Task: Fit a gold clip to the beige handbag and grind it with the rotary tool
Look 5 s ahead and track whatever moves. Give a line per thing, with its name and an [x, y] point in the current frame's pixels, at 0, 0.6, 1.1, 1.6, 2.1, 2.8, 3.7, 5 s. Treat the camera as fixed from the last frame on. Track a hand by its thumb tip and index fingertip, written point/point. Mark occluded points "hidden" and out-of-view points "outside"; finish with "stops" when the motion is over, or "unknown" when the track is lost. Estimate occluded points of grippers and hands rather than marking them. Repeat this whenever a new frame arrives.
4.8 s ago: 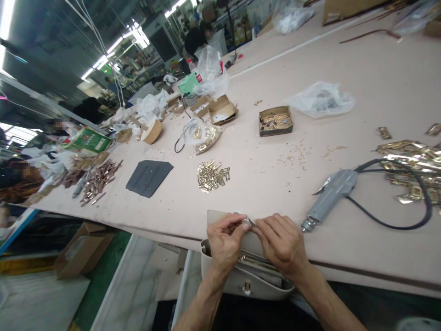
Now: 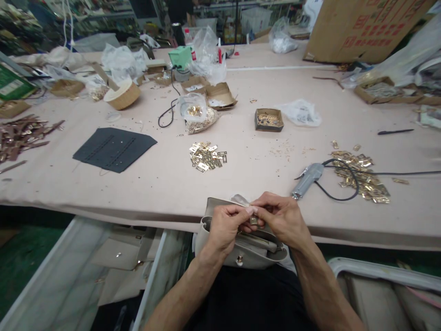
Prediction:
gold clip: [254, 221] [254, 211] [254, 203] [255, 200] [253, 199] [256, 202] [254, 196] [244, 187]
left hand: [255, 209]/[257, 215] [251, 205]/[249, 219] [255, 207]/[256, 197] [257, 202]/[258, 198] [257, 200]/[256, 198] [256, 194]/[255, 207] [260, 202]/[253, 201] [245, 190]/[244, 191]
right hand: [251, 209]/[251, 208] [261, 224]/[249, 219] [256, 197]/[254, 199] [257, 196]/[253, 193] [257, 194]/[253, 192] [254, 190]/[254, 198] [255, 191]/[254, 195] [230, 166]/[231, 163]

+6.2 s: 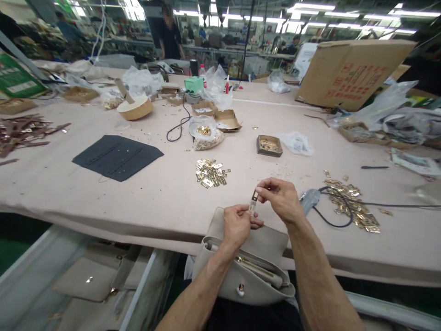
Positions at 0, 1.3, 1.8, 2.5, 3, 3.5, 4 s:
gold slotted backing plate: [255, 196] [253, 206] [253, 207] [253, 207] [252, 207] [254, 207] [257, 206]
right hand: [256, 188]/[258, 188] [254, 200]/[255, 201] [254, 200]/[254, 200] [257, 203]/[253, 200] [256, 204]/[252, 200] [258, 207]/[252, 202] [262, 209]/[256, 206]

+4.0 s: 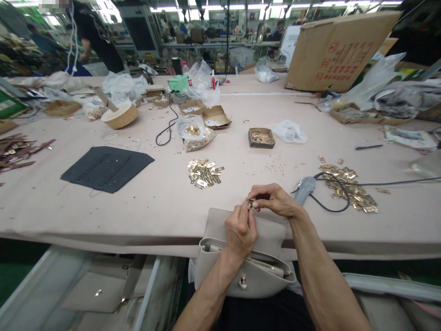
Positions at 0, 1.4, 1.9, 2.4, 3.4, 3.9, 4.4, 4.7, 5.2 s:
beige handbag: [245, 258] [248, 259] [248, 262] [248, 257] [247, 252] [247, 247] stops
grey corded rotary tool: [304, 190] [304, 190] [304, 190] [303, 194] [320, 174] [320, 178] [314, 177] stops
left hand: [250, 212]/[251, 200] [250, 207]/[254, 210] [253, 204]/[254, 211] [253, 203]/[253, 211] stops
right hand: [254, 206]/[249, 203] [252, 204]/[247, 201] [253, 201]/[249, 193] [295, 193]/[314, 189] [321, 163]/[323, 166] [319, 166]/[322, 170] [311, 165]/[314, 169] stops

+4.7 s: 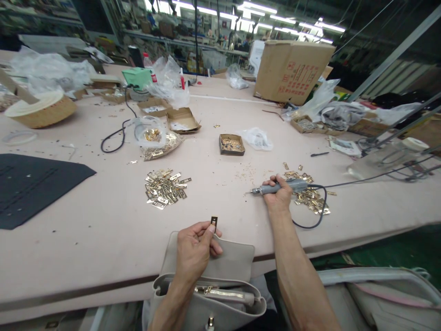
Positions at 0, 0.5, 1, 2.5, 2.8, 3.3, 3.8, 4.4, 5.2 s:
beige handbag: [209, 287] [210, 288] [210, 290] [212, 290] [212, 290] [213, 290] [209, 296] stops
grey corded rotary tool: [280, 188] [280, 188] [283, 190] [286, 189] [287, 190] [288, 190] [289, 202] [264, 218] [266, 232]
left hand: [218, 224]/[219, 231] [216, 224]/[219, 232] [217, 224]/[219, 233] [220, 224]/[220, 231] [219, 224]/[220, 232] [219, 224]/[221, 231] [215, 226]/[220, 234] [214, 227]/[220, 235] [217, 228]/[220, 240]
right hand: [277, 175]/[279, 179] [276, 176]/[279, 179] [282, 177]/[284, 181] [283, 179]/[285, 184] [284, 179]/[285, 184] [283, 179]/[285, 184] [284, 191]/[287, 197] [246, 208]/[250, 214] [227, 244]/[240, 243]

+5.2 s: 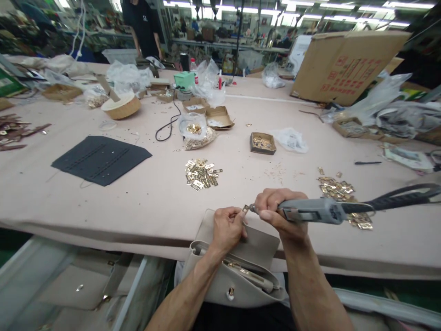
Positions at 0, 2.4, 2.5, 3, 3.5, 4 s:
grey corded rotary tool: [300, 211] [314, 192] [313, 193] [307, 205] [290, 212] [271, 206]
right hand: [263, 216]/[273, 218] [313, 179]/[314, 183] [315, 180]/[316, 184] [292, 196]/[295, 201] [265, 204]/[269, 207] [238, 210]/[249, 215]

